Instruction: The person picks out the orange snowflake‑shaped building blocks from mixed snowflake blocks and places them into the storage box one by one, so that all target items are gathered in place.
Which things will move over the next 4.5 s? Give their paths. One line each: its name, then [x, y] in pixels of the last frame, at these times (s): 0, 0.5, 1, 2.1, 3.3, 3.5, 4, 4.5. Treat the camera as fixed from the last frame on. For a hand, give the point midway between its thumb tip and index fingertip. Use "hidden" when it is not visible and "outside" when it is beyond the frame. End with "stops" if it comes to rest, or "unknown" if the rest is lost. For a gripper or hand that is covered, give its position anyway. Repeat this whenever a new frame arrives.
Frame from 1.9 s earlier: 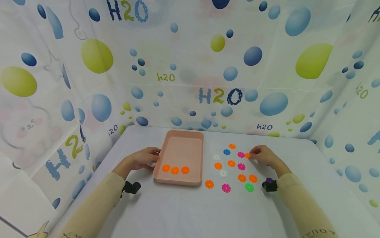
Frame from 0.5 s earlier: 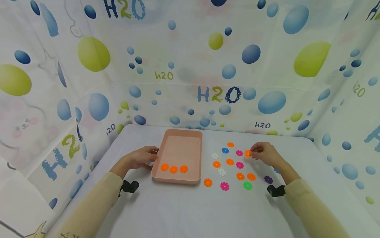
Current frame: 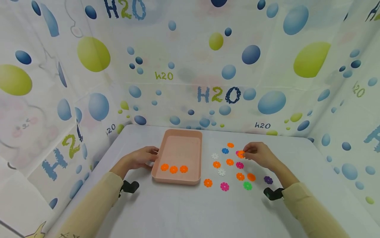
orange snowflake block: [241, 155] [226, 154] [204, 156] [184, 156] [183, 160] stops
right hand: [238, 153] [222, 154] [201, 155] [181, 154] [181, 159] [181, 159] [187, 156] [207, 155]

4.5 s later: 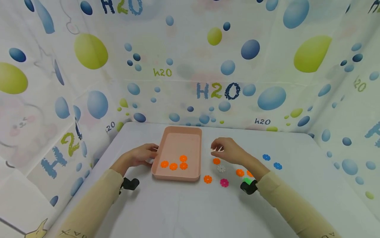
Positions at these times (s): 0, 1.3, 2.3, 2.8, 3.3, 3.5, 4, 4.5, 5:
orange snowflake block: [250, 174] [251, 173] [253, 171] [250, 162] [237, 157] [228, 155] [206, 154] [191, 157] [179, 156]
right hand: [207, 152] [247, 171] [249, 169] [244, 161] [231, 156] [223, 154] [201, 153] [186, 156] [175, 155]

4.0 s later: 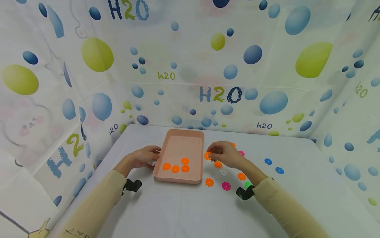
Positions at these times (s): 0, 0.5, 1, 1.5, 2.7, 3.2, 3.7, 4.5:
orange snowflake block: [208, 156] [194, 159] [182, 159] [178, 159] stops
right hand: [203, 155] [188, 158] [178, 157] [174, 157] [174, 156] [188, 155] [216, 146] [229, 143]

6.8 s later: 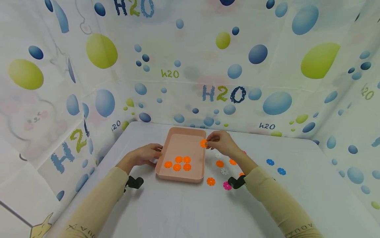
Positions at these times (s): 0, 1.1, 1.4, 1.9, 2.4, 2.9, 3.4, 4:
orange snowflake block: [204, 143] [172, 153] [171, 155] [171, 156] stops
right hand: [202, 142] [169, 152] [169, 153] [169, 154] [170, 152] [182, 152] [206, 154] [235, 169]

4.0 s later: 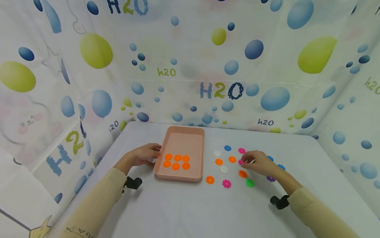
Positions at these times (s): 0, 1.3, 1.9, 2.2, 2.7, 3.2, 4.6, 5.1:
orange snowflake block: [243, 174] [243, 174] [230, 164] [217, 161] [196, 157] [188, 154] stops
right hand: [236, 164] [239, 171] [226, 163] [214, 159] [192, 155] [184, 152] [185, 149] [185, 148]

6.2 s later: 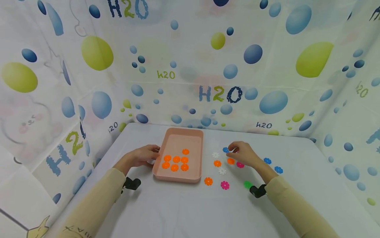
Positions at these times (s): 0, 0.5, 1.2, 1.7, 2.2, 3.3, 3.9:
orange snowflake block: [231, 161] [231, 161] [231, 161] [231, 161] [218, 155] [181, 145] [178, 151]
right hand: [223, 152] [228, 158] [226, 161] [226, 159] [215, 154] [178, 145] [175, 149]

